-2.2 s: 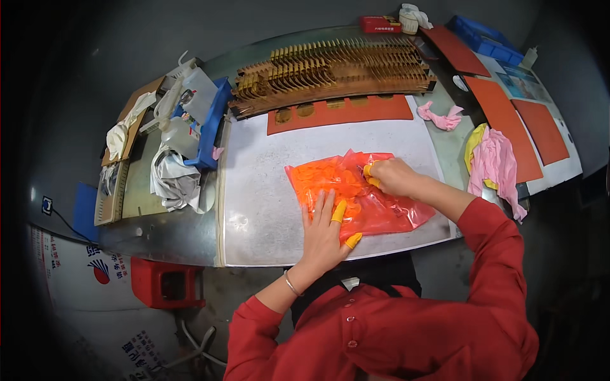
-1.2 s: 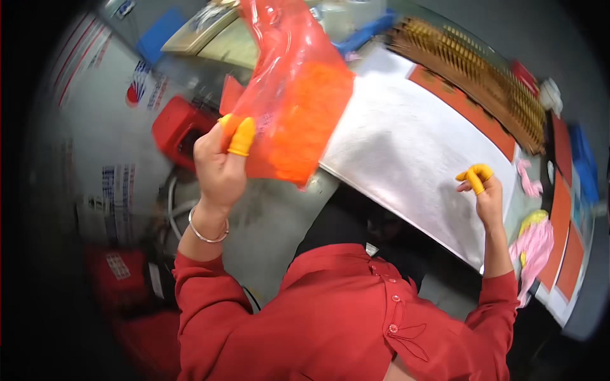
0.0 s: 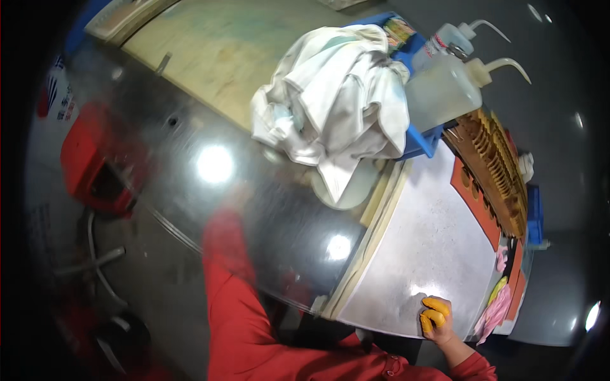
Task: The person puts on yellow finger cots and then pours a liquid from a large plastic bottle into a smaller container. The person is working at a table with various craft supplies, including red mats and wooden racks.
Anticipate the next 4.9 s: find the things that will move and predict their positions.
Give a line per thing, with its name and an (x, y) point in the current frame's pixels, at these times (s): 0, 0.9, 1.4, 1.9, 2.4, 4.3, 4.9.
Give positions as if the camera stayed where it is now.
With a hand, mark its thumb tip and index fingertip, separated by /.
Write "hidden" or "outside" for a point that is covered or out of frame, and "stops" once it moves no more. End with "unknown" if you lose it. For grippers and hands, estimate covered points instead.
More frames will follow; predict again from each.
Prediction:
left hand: (242, 182)/(240, 184) (222, 188)/(219, 189) (241, 193)/(237, 192) (251, 223)/(249, 219) (385, 348)/(384, 338) (457, 303)/(456, 300) (451, 313)/(450, 310)
right hand: (420, 315)/(425, 313) (413, 322)/(419, 318) (412, 323)/(415, 317) (414, 321)/(417, 317) (424, 327)/(421, 322) (455, 326)/(468, 316) (445, 337)/(464, 320)

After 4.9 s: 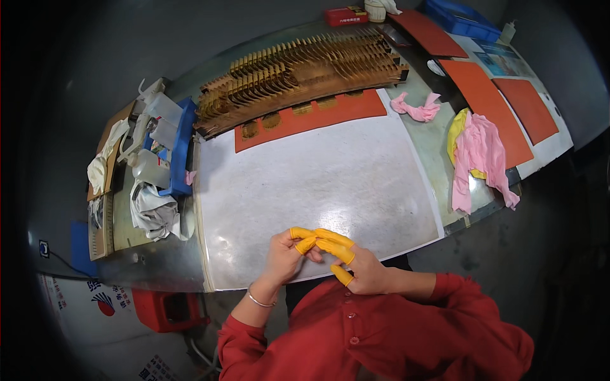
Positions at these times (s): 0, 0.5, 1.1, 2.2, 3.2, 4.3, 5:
left hand: (310, 240)/(315, 237) (328, 260)/(329, 255) (330, 242)/(338, 245) (336, 242)/(344, 243) (331, 243)/(326, 231) (318, 240)/(318, 234) (332, 255)/(340, 256)
right hand: (336, 266)/(321, 241) (343, 280)/(323, 243) (356, 271)/(334, 239) (350, 232)/(336, 215) (351, 214)/(338, 198) (343, 213)/(327, 190) (347, 238)/(325, 228)

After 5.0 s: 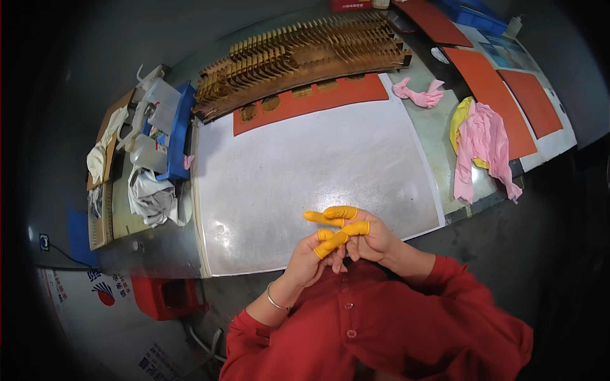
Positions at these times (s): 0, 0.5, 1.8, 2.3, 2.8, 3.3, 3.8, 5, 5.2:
red mat with five dark glass pieces: (311, 101) (311, 101) (311, 101) (310, 102) (307, 122) (303, 144) stops
small pink cloth: (419, 94) (419, 94) (419, 94) (419, 94) (419, 94) (410, 90) (439, 94) (302, 230) (262, 241)
gray round-headed tool: hidden hidden hidden hidden hidden hidden hidden (254, 228) (225, 244)
left hand: (332, 239)/(340, 241) (357, 225)/(355, 210) (222, 159)/(216, 151) (238, 126)/(237, 121) (230, 169)/(229, 162) (264, 202)/(242, 171) (362, 158)/(361, 116) (278, 228)/(278, 215) (240, 249)/(244, 246)
right hand: (348, 222)/(325, 211) (362, 250)/(335, 232) (399, 101)/(394, 87) (377, 96)/(381, 83) (390, 144)/(390, 125) (411, 98)/(411, 82) (407, 98)/(408, 93) (294, 166)/(289, 162) (198, 116)/(195, 91)

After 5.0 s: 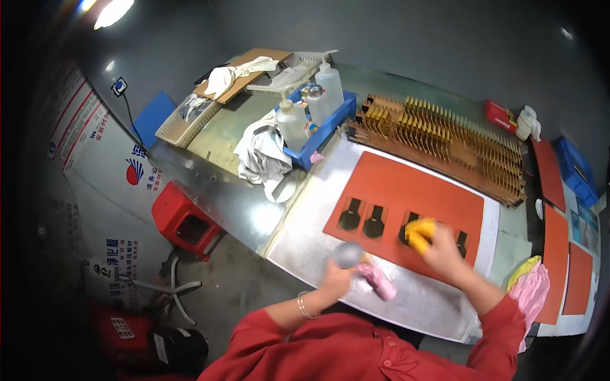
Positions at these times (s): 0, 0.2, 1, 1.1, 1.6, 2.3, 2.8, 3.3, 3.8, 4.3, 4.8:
small pink cloth: (377, 281) (333, 264) (329, 268) (329, 268) (380, 306) (485, 317) (494, 294) stops
gray round-headed tool: (348, 255) (305, 246) (296, 256) (297, 254) (361, 274) (501, 278) (502, 276) (503, 273) stops
small square dispenser bottle: (318, 107) (318, 107) (350, 89) (400, 106) (540, 239) (542, 247) (540, 245) (543, 246) (531, 253) (542, 250) (539, 250)
metal dispenser pump lid: (315, 91) (315, 91) (363, 66) (418, 82) (552, 231) (553, 238) (552, 236) (550, 241) stops
left hand: (361, 267)/(369, 258) (310, 256)/(314, 256) (302, 262)/(306, 261) (301, 261)/(306, 261) (368, 279)/(364, 289) (498, 286)/(497, 291) (525, 258)/(526, 233) (537, 259)/(540, 239) (527, 255)/(536, 239) (537, 261)/(542, 237) (384, 240)/(392, 240)
right hand: (412, 235)/(410, 228) (364, 135)/(372, 113) (356, 87)/(372, 76) (410, 106)/(423, 93) (536, 243)/(547, 237) (525, 291)/(531, 281) (546, 237)/(558, 233) (547, 246)/(553, 238) (548, 253)/(541, 239) (552, 257)/(550, 230) (457, 124)/(458, 100)

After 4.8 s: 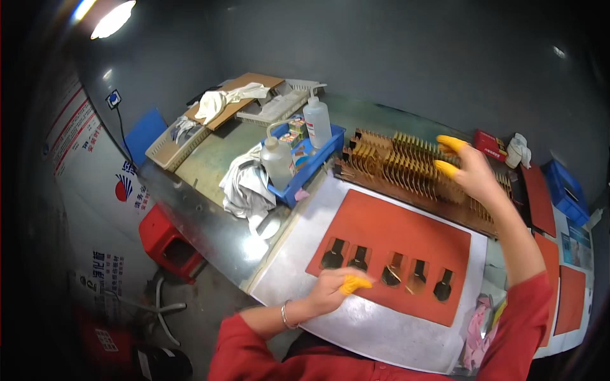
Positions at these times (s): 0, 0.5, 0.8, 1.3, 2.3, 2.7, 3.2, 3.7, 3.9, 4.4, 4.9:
metal dispenser pump lid: (536, 268) (536, 269) (536, 269) (536, 269) (536, 269) (536, 269) (536, 269) (536, 269) (537, 269) (549, 266) (552, 266)
large plastic wash bottle with red and blue label: (317, 124) (318, 127) (332, 119) (445, 337) (469, 364) (472, 360) (489, 335) (491, 265) (490, 252) (516, 247) (521, 247)
wash bottle spout cap with blue tube: (313, 99) (315, 100) (350, 87) (476, 329) (522, 349) (526, 345) (583, 304) (550, 274) (544, 274) (554, 274) (555, 276)
left hand: (360, 285)/(369, 284) (295, 293)/(306, 289) (300, 299)/(301, 283) (424, 359)/(437, 319) (465, 367)/(476, 359) (467, 358)/(474, 359) (476, 355)/(492, 325) (485, 287)/(492, 254) (487, 272)/(492, 242) (504, 261)/(515, 233) (508, 255)/(522, 235)
right hand: (438, 164)/(440, 138) (307, 120)/(325, 102) (334, 107)/(346, 93) (470, 341)/(476, 310) (524, 362)/(526, 325) (518, 353)/(528, 326) (586, 300)/(588, 282) (538, 268)/(546, 262) (531, 266)/(539, 260) (546, 264)/(548, 266) (550, 263)/(547, 269)

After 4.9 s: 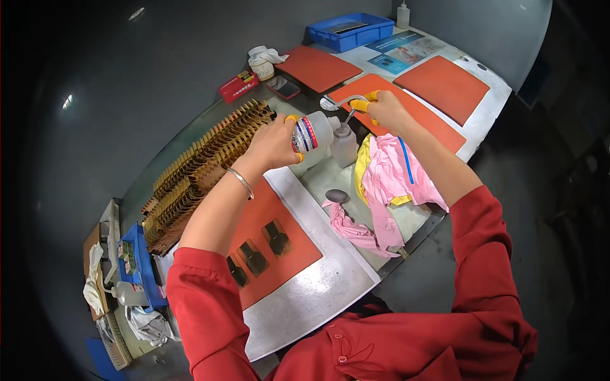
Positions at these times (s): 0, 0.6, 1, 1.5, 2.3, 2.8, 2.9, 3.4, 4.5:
metal dispenser pump lid: (356, 105) (357, 101) (356, 101) (357, 100) (356, 100) (356, 99) (355, 100) (344, 109) (348, 124)
large plastic wash bottle with red and blue label: (305, 133) (310, 128) (309, 128) (312, 126) (312, 126) (313, 125) (311, 127) (303, 151) (167, 350)
wash bottle spout cap with blue tube: (375, 105) (375, 103) (375, 103) (377, 102) (377, 103) (377, 102) (376, 102) (361, 111) (401, 115)
left hand: (296, 156)/(292, 127) (289, 144)/(297, 116) (289, 142)/(297, 116) (292, 140)/(301, 114) (294, 140)/(305, 112) (295, 142)/(306, 114) (293, 144)/(303, 117) (298, 175)/(290, 137) (176, 349)/(166, 353)
right hand: (356, 104)/(365, 108) (354, 100)/(368, 107) (354, 100)/(366, 105) (355, 101)/(366, 100) (352, 101)/(367, 102) (352, 100)/(365, 101) (351, 102)/(364, 103) (340, 112)/(356, 117) (390, 115)/(397, 107)

